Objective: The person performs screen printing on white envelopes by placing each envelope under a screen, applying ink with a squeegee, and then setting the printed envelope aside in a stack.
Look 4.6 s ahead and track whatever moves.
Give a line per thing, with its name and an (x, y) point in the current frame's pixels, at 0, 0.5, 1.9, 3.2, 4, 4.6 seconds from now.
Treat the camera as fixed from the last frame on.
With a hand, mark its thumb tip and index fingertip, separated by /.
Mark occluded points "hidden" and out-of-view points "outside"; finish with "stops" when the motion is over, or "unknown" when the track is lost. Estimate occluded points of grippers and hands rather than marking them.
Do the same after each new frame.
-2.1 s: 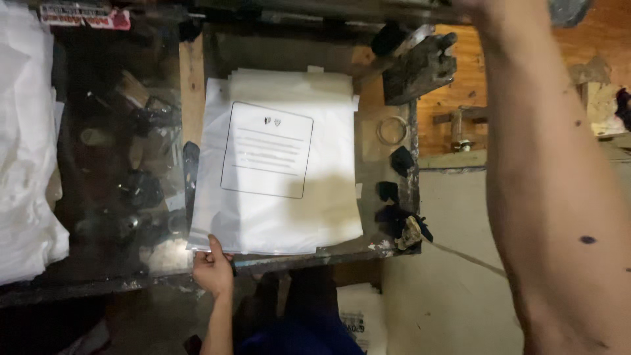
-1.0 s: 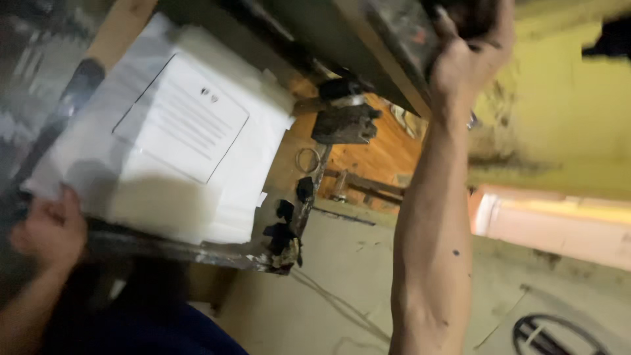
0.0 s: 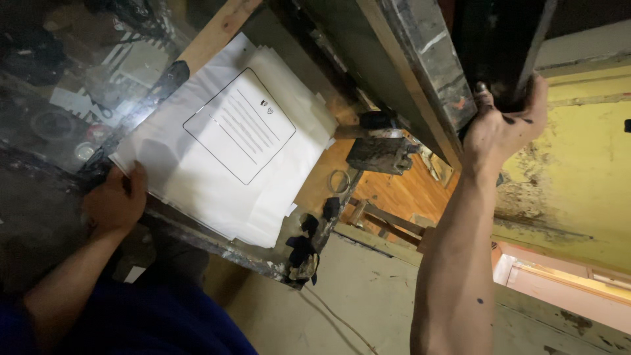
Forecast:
ink-stained screen printing frame: (394, 59) (398, 57) (327, 95) (331, 92) (345, 97) (341, 116)
dark squeegee: (508, 49) (505, 48) (387, 136) (395, 127) (422, 119) (402, 143)
translucent white envelope: (222, 143) (223, 141) (214, 146) (214, 146) (199, 108) (112, 44)
left hand: (137, 169)/(127, 169) (140, 170)/(129, 160) (140, 168)/(130, 175) (139, 166)/(134, 173) (94, 63)/(89, 62) unknown
right hand: (479, 90)/(505, 87) (482, 84)/(504, 82) (392, 178)/(417, 153) (398, 154)/(423, 144) (413, 156)/(451, 138) (401, 187)/(428, 163)

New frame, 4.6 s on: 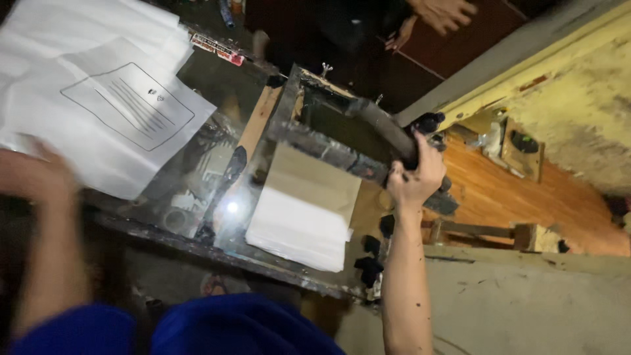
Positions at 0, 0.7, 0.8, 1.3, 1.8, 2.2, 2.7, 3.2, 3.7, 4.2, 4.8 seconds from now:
ink-stained screen printing frame: (335, 128) (316, 162) (318, 162) (319, 162) (316, 147) (315, 156) (343, 126) (369, 95) (372, 91) (347, 129) (321, 159)
dark squeegee: (386, 130) (339, 104) (340, 108) (310, 206) (313, 183) (332, 143) (385, 137) (444, 87) (440, 67) (384, 142) (338, 131)
translucent white envelope: (199, 146) (115, 112) (115, 112) (115, 112) (115, 112) (115, 112) (115, 112) (115, 112) (115, 112) hidden hidden
translucent white envelope: (306, 207) (306, 207) (306, 207) (306, 207) (306, 207) (306, 207) (306, 207) (311, 179) (285, 180) (164, 152) (71, 265)
right hand: (401, 162)/(412, 137) (348, 117)/(345, 102) (348, 121)/(342, 106) (320, 219)/(322, 197) (325, 194)/(328, 169) (330, 173)/(332, 152) (396, 168)/(408, 141) (432, 117)/(456, 76) (435, 108)/(455, 71) (392, 167)/(399, 149) (336, 147)/(341, 125)

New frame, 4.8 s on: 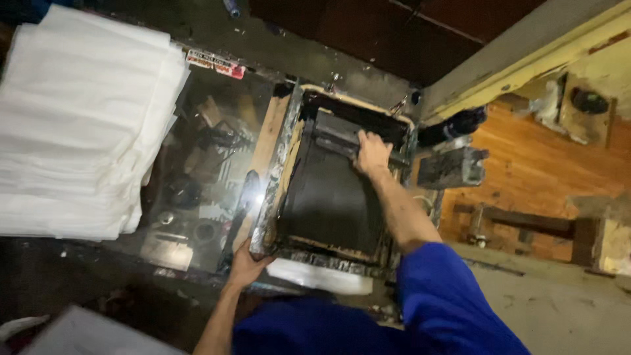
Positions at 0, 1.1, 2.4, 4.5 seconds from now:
ink-stained screen printing frame: (337, 182) (333, 175) (340, 182) (374, 129)
dark squeegee: (355, 146) (338, 228) (355, 218) (489, 112)
translucent white envelope: hidden hidden (318, 281) (209, 200)
left hand: (279, 253)/(262, 240) (272, 248)/(251, 242) (278, 256)/(261, 240) (171, 227)/(157, 214)
right hand: (354, 163)/(358, 138) (345, 231)/(345, 206) (358, 234)/(364, 211) (463, 139)/(490, 106)

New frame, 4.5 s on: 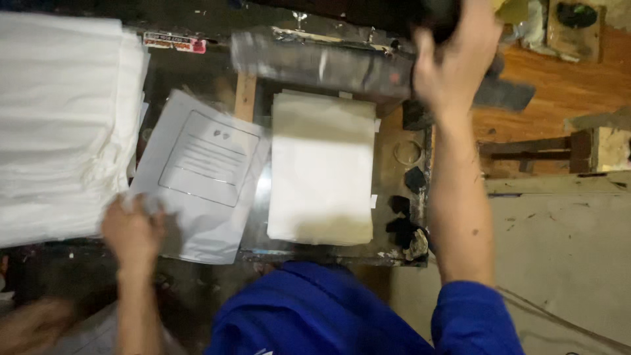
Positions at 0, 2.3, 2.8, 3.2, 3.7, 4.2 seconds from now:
ink-stained screen printing frame: (330, 61) (322, 141) (330, 63) outside (321, 122) (399, 139)
dark squeegee: (439, 15) (324, 207) (381, 25) outside (340, 150) (373, 175)
translucent white envelope: (321, 170) (321, 170) (261, 165) (223, 162) (184, 159) (184, 159)
right hand: (419, 51)/(439, 8) (342, 210)/(332, 189) (399, 51)/(412, 7) outside (347, 167)/(349, 141) (379, 170)/(386, 159)

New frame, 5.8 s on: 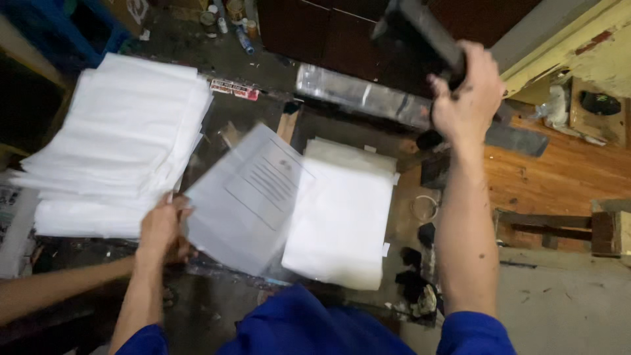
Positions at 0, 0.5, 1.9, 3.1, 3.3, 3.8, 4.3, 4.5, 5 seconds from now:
ink-stained screen printing frame: (370, 101) (338, 173) (340, 172) (370, 59) (355, 114) (339, 174) (339, 175) (337, 172) (340, 145)
dark squeegee: (426, 39) (354, 184) (353, 138) (455, 31) (407, 71) (333, 230) (353, 132) (344, 181) (395, 134)
translucent white envelope: (246, 199) (154, 289) hidden hidden hidden hidden hidden hidden hidden
translucent white envelope: (340, 215) (340, 215) (340, 215) (282, 189) (231, 187) (219, 189) stops
translucent white envelope: hidden hidden hidden (329, 267) (329, 267) (329, 267) (329, 267) (329, 267) (330, 224)
left hand: (193, 213)/(190, 201) (295, 241)/(278, 235) (287, 240)/(273, 234) (225, 219)/(223, 213) (199, 222)/(189, 210) (261, 232)/(270, 241) (261, 225)/(269, 235) (261, 231)/(267, 234) (297, 240)/(296, 218)
right hand: (431, 82)/(455, 48) (353, 190)/(354, 174) (359, 154)/(358, 132) (450, 33)/(464, 31) (423, 112)/(435, 76) (340, 239)/(342, 215) (355, 142)/(356, 125) (350, 188)/(347, 166) (403, 165)/(411, 125)

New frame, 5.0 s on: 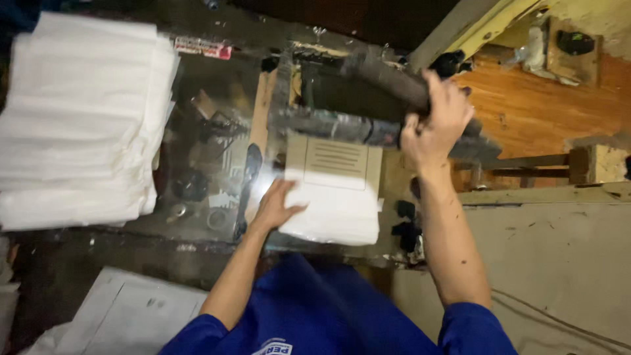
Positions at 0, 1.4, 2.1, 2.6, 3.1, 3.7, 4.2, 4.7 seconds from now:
ink-stained screen printing frame: (345, 104) (338, 133) (339, 132) (351, 56) (366, 7) (335, 131) stops
dark squeegee: (404, 87) (340, 168) (345, 186) (424, 2) outside (342, 161) (339, 100) (338, 183)
translucent white envelope: (330, 189) (40, 300) hidden hidden hidden hidden hidden hidden
translucent white envelope: hidden (325, 218) (325, 218) (333, 164) (318, 167) (208, 162) stops
left hand: (300, 208)/(296, 186) (263, 207)/(266, 210) (271, 207)/(265, 214) (308, 199)/(303, 198) (263, 198)/(263, 197) (266, 205)/(270, 209) (261, 208)/(264, 213) (265, 210)/(263, 217)
right hand: (413, 120)/(423, 74) (346, 162)/(343, 149) (352, 196)/(349, 178) (440, 51)/outside outside (351, 179)/(353, 151) (347, 112)/(345, 89) (339, 189)/(339, 172)

